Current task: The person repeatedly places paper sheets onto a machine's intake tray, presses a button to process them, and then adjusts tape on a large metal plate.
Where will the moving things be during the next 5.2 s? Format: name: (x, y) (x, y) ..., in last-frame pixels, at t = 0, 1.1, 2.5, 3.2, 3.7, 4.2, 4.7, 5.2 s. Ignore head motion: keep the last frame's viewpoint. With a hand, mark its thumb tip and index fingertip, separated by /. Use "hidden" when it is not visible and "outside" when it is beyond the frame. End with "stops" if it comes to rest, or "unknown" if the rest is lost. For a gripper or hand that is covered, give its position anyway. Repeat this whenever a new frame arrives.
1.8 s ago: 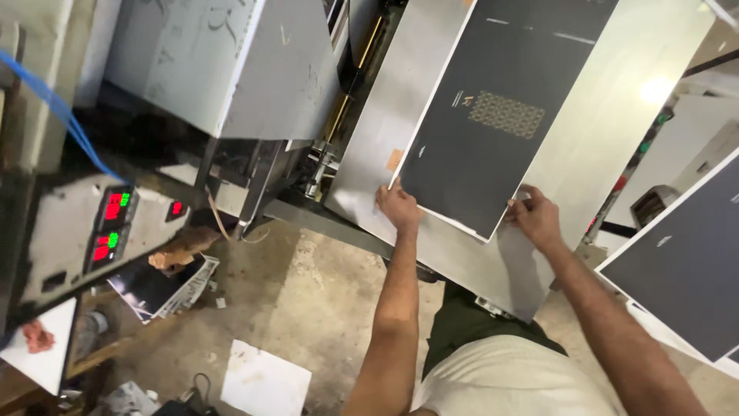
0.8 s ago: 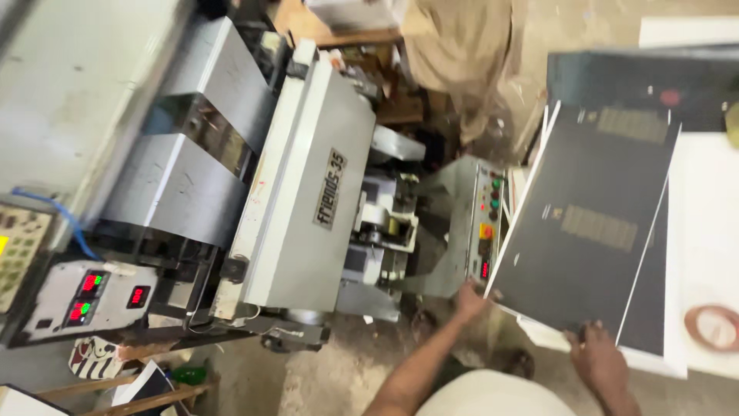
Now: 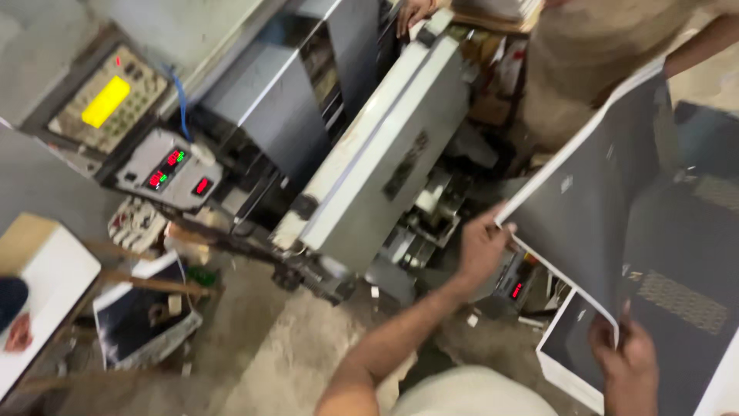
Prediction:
black printed sheet with gold pattern: (595, 196) (456, 159) (456, 160) (453, 145) (443, 166) (448, 168) (441, 164) (431, 159)
left hand: (513, 227)/(511, 203) (234, 217)/(223, 214) (388, 229)/(381, 226) (372, 210)/(371, 211) (361, 219)/(358, 219) (354, 220)/(347, 222) (376, 211)/(369, 204) (372, 213)/(364, 207)
right hand: (618, 311)/(605, 299) (456, 225)/(464, 220) (459, 221)/(468, 215) (432, 200)/(445, 181) (420, 200)/(423, 185) (417, 191)/(421, 183) (410, 209)/(407, 194) (393, 215)/(396, 198)

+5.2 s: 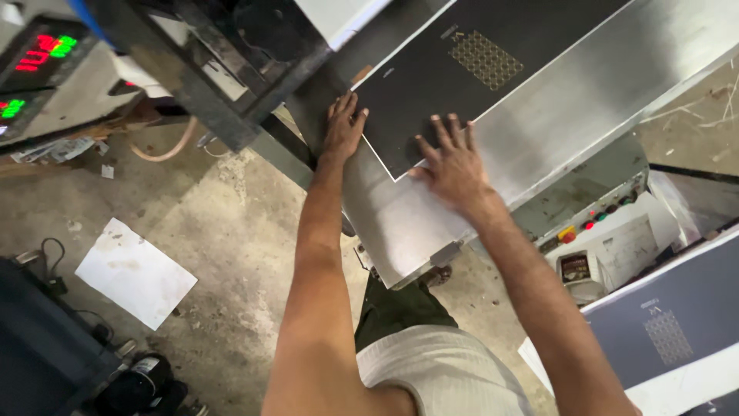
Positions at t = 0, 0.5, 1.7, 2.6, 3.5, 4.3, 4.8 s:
black printed sheet with gold pattern: (485, 60) (480, 60) (449, 35) hidden hidden hidden hidden
black printed sheet with gold pattern: (667, 329) (667, 329) (667, 329) (667, 329) (679, 303) (541, 111) (508, 87)
left hand: (366, 112)/(355, 94) (362, 121)/(351, 105) (328, 283)/(321, 278) (424, 284)/(425, 268) (613, 362)/(630, 337) (401, 142)/(408, 127) (357, 112)/(360, 103)
right hand: (410, 169)/(419, 134) (450, 123)/(464, 90) (558, 202)/(605, 197) outside (611, 389)/(624, 390) (499, 192)/(524, 185) (503, 182)/(515, 176)

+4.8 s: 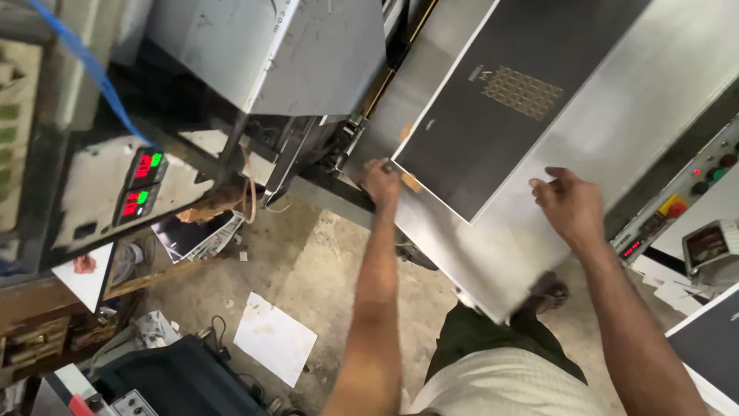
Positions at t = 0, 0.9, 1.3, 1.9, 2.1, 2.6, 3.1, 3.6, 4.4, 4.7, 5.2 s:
black printed sheet with gold pattern: (714, 347) outside outside (627, 93) (568, 104) (509, 93) hidden hidden (404, 109) (404, 109) hidden
black printed sheet with gold pattern: hidden hidden (727, 328) (727, 328) (727, 328) (727, 328) (727, 328) outside (707, 124) (556, 78) (520, 86)
left hand: (388, 166)/(387, 158) (649, 335)/(645, 299) outside (454, 179)/(452, 163) (435, 173)/(438, 160) (387, 167)/(386, 162) (499, 206)/(507, 198) (648, 321)/(646, 288) (500, 199)/(500, 175) (422, 162)/(424, 150) (401, 159)/(400, 152)
right hand: (534, 182)/(545, 171) (711, 371)/outside outside (598, 213)/(635, 193) (542, 197)/(571, 182) (509, 181)/(518, 169) (729, 336)/outside (725, 357)/outside (714, 259)/(735, 223) (530, 182)/(561, 167) (510, 175)/(518, 169)

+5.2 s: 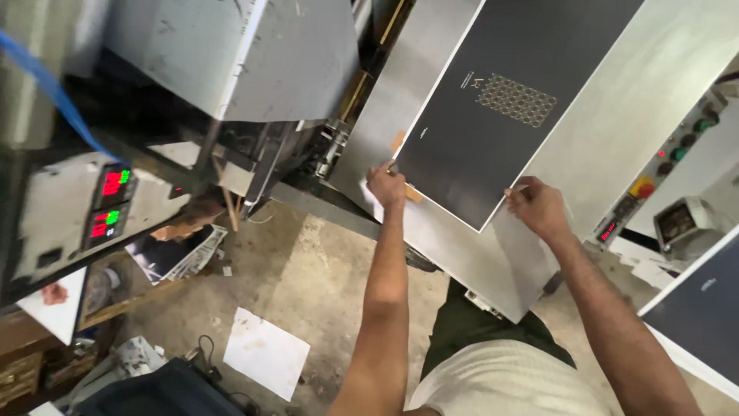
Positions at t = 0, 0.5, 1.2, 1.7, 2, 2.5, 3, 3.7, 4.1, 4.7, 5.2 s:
black printed sheet with gold pattern: (516, 101) hidden hidden hidden (437, 86) hidden hidden hidden hidden hidden hidden
black printed sheet with gold pattern: (707, 318) (707, 318) outside outside (600, 72) (512, 96) outside stops
left hand: (395, 170)/(394, 163) (436, 190)/(442, 180) (677, 324)/(673, 295) (576, 255)/(573, 211) (430, 188)/(432, 169) (395, 172)/(395, 156) (383, 155)/(385, 145) (620, 331)/(613, 293) (646, 323)/(632, 275) (130, 184)/(111, 189) (293, 169)/(268, 167)
right hand: (507, 191)/(515, 185) (710, 312)/outside outside outside (574, 219)/(621, 199) (500, 188)/(518, 169) (643, 242)/(669, 228) (689, 336)/(714, 333) (701, 339)/(711, 340) (684, 325)/(711, 335) (694, 334)/(712, 347)

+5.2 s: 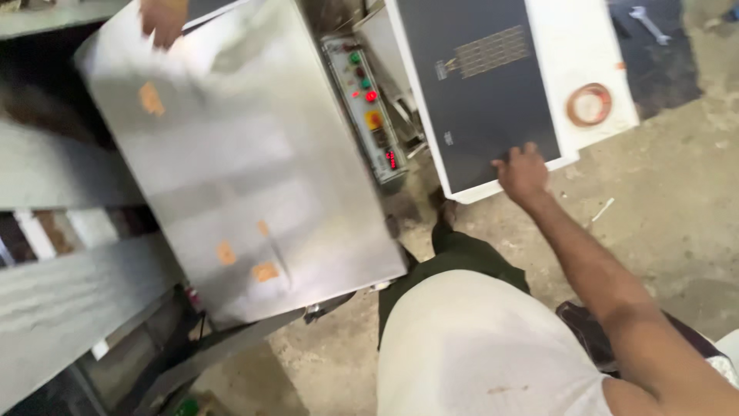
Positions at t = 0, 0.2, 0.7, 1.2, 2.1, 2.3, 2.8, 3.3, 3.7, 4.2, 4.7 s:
small dark hand tool: (615, 23) (615, 23) (615, 23) (607, 11) (575, 87) (437, 141) (358, 201) (376, 193) (379, 198) stops
left hand: (141, 371)/(124, 390) (196, 342)/(176, 359) (376, 307)/(361, 301) (377, 331)/(363, 332) (373, 329)/(366, 324) (348, 318)/(341, 314) (259, 278)/(256, 272) (220, 248)/(220, 244) (224, 245)/(220, 243) (232, 239)/(221, 240) (228, 250)/(217, 244)
right hand: (496, 162)/(514, 158) (526, 144)/(532, 141) (657, 29)/(660, 22) outside (587, 71)/(591, 63) (445, 139)/(447, 129) (328, 216)/(330, 209) (331, 209)/(337, 205) stops

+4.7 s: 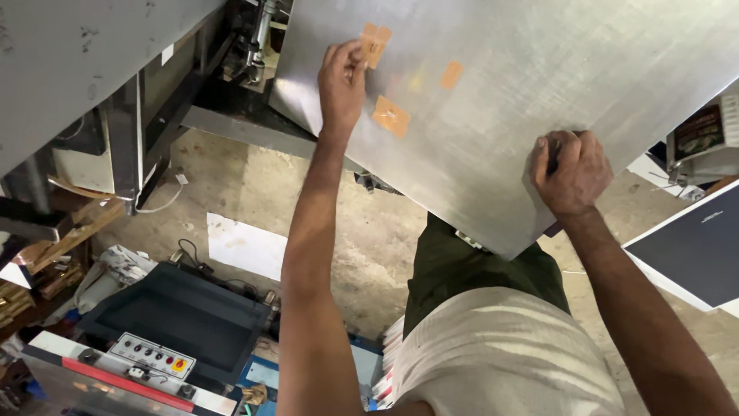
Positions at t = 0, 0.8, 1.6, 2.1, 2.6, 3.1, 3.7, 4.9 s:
left hand: (365, 63)/(360, 43) (371, 56)/(371, 45) (361, 44)/(366, 41) (355, 51)/(358, 40) (373, 46)/(372, 35) (370, 41)/(367, 33) (363, 47)/(363, 40) (365, 52)/(367, 43)

